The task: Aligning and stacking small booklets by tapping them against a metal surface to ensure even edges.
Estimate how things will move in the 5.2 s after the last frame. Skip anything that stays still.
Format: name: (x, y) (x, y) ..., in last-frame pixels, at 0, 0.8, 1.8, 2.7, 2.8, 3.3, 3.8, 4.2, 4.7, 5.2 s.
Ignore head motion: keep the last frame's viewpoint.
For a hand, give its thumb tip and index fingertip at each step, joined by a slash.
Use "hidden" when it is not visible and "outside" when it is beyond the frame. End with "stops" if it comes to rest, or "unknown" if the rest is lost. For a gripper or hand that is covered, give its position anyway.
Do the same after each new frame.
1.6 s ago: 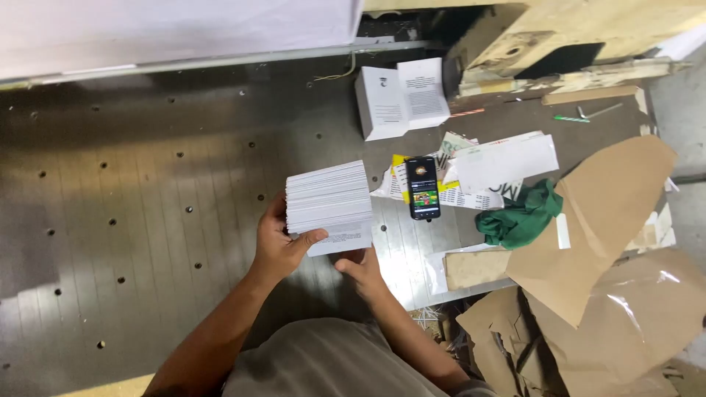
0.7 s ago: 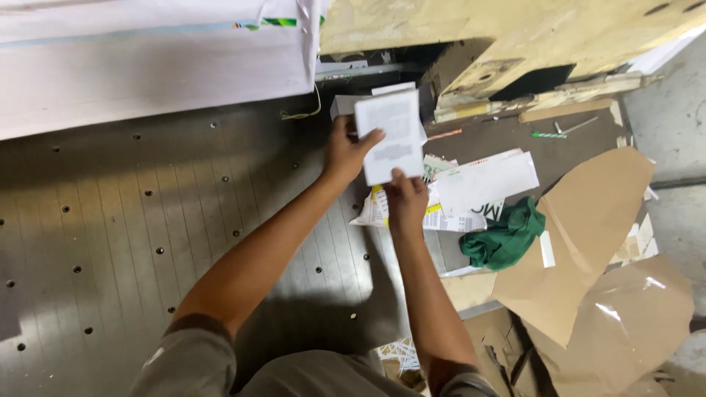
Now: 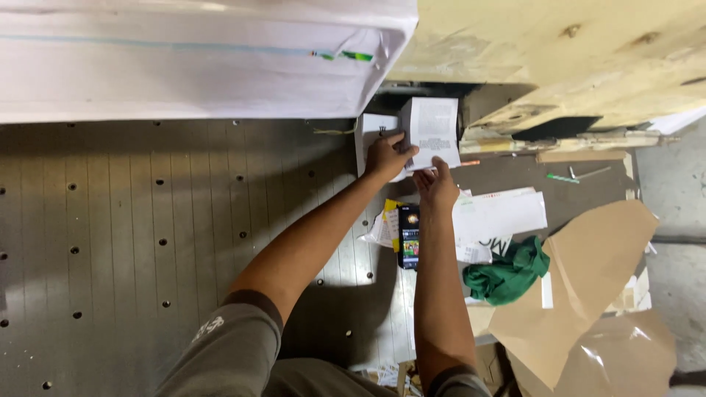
stack of white booklets with printed text page: (431, 132) (447, 137) stops
stack of white booklets with chapter number page: hidden hidden (101, 139) (166, 307) (170, 306) (171, 309) (194, 297) (300, 244) (410, 144) (410, 153)
left hand: (417, 148)/(404, 136) (351, 145)/(359, 141) (101, 136)/(78, 113) (150, 306)/(170, 270) (152, 318)/(165, 269) (159, 322)/(137, 277) (166, 304)/(161, 263) (292, 228)/(286, 197) (410, 112)/(407, 91) (408, 127)/(408, 107)
right hand: (435, 156)/(431, 168) (305, 214)/(311, 211) (131, 144)/(154, 149) (174, 312)/(204, 283) (183, 320)/(211, 280) (202, 334)/(221, 284) (232, 319)/(236, 288) (309, 270)/(320, 259) (406, 175)/(401, 180) (411, 179)/(405, 192)

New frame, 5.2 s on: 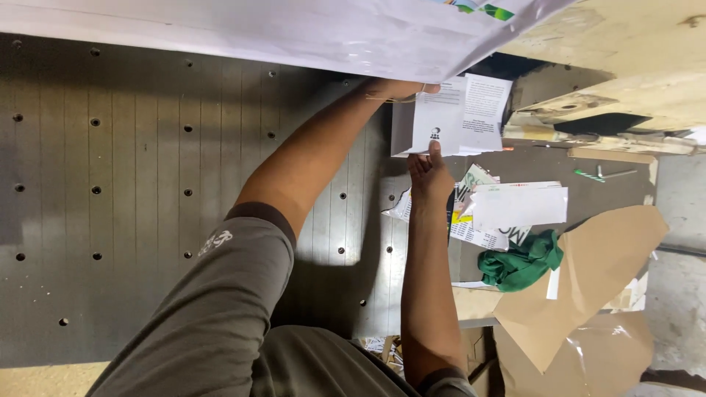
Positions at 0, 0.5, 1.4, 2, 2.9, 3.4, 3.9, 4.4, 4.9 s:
stack of white booklets with chapter number page: (437, 116) (442, 94) stops
left hand: (436, 89)/(439, 68) (306, 142)/(305, 156) outside outside outside outside outside outside outside
right hand: (437, 141)/(426, 155) (314, 240)/(314, 244) outside outside outside outside outside outside outside

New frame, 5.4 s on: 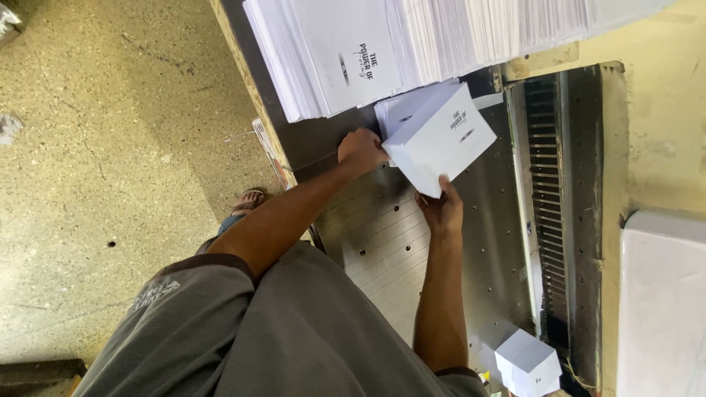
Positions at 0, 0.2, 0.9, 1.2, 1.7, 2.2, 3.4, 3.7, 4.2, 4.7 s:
stack of white booklets titled The Power of Focus: (441, 137) (438, 147) (404, 251) (467, 309) (424, 303) (453, 352) (468, 310) (453, 335) (456, 331) (453, 326)
left hand: (390, 155)/(383, 153) (387, 169)/(387, 161) (379, 254)/(385, 212) (440, 314)/(463, 260) (410, 301)/(426, 275) (434, 345)/(468, 305) (450, 317)/(464, 275) (429, 320)/(462, 289) (428, 314)/(476, 295) (432, 316)/(477, 297)
right hand: (442, 174)/(436, 175) (440, 178)/(432, 175) (391, 265)/(393, 258) (427, 315)/(445, 307) (441, 306)/(451, 301) (443, 355)/(482, 343) (463, 329)/(465, 316) (448, 353)/(471, 331) (437, 337)/(458, 328) (430, 320)/(452, 323)

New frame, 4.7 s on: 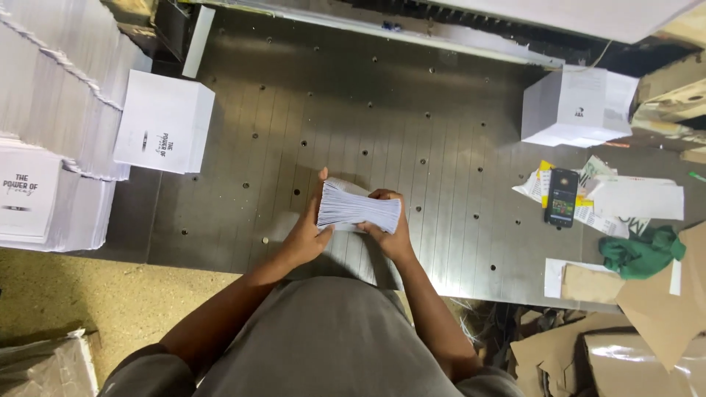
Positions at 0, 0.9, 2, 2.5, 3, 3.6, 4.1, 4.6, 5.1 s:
stack of white booklets titled The Power of Focus: (359, 210) (363, 223) (338, 210) (332, 231) (334, 214) (327, 219) (330, 226) (326, 186) (330, 62)
left hand: (329, 226)/(323, 174) (342, 242)/(320, 219) (316, 230)/(294, 180) (320, 263)/(304, 234) (317, 230)/(310, 200) (321, 237)/(310, 206) (320, 232)/(308, 204) (293, 219)/(293, 203) (300, 80)/(290, 82)
right hand: (357, 222)/(379, 200) (346, 226)/(339, 214) (333, 225)/(357, 186) (335, 250)/(355, 234) (337, 228)/(355, 207) (347, 236)/(343, 208) (357, 235)/(347, 215) (329, 191)/(352, 188) (342, 79)/(360, 84)

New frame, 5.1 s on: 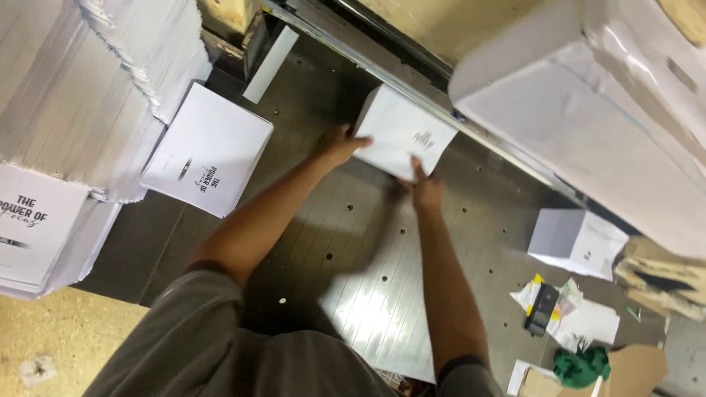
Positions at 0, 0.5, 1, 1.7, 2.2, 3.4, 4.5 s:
stack of white booklets titled The Power of Focus: (405, 132) (415, 103) (408, 107) (409, 107) (409, 107) (362, 274) (357, 265)
left hand: (374, 142)/(353, 130) (398, 101)/(380, 104) (392, 101)/(374, 103) (397, 117)/(380, 122) (398, 114)/(380, 119) (344, 275)/(349, 245) (332, 257)/(335, 237)
right hand: (413, 155)/(420, 159) (414, 133)/(428, 113) (426, 113)/(432, 116) (445, 121)/(446, 128) (443, 120)/(443, 128) (354, 284)/(385, 261) (354, 280)/(360, 258)

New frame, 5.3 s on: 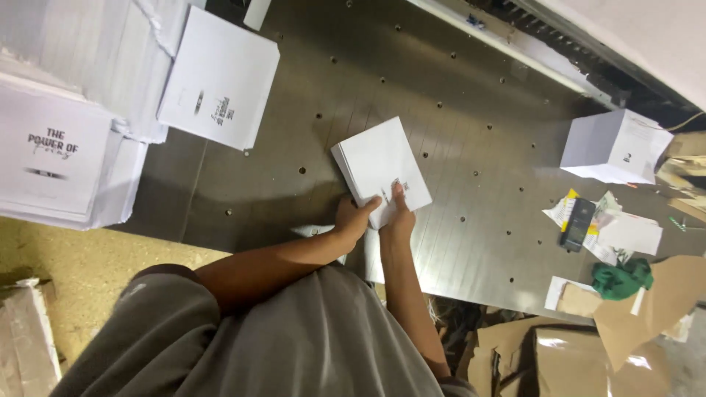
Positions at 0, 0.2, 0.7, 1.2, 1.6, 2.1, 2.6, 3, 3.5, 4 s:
stack of white booklets titled The Power of Focus: (382, 171) (371, 177) (405, 76) (402, 46) (400, 40) (399, 36) (398, 14) (402, 12) (399, 16) (397, 13)
left hand: (389, 194)/(367, 196) (370, 201)/(349, 202) (387, 93)/(359, 79) (382, 28)/(366, 44) (381, 25)/(364, 37) (371, 58)/(366, 69) (362, 31)/(364, 37) (388, 15)/(361, 32) (370, 45)/(355, 22) (369, 46)/(361, 16)
right hand: (398, 180)/(394, 183) (395, 193)/(391, 190) (409, 108)/(411, 113) (420, 54)/(421, 56) (419, 50)/(417, 53) (418, 73)/(414, 81) (422, 44)/(420, 52) (409, 45)/(423, 62) (410, 60)/(426, 63) (409, 66)/(421, 57)

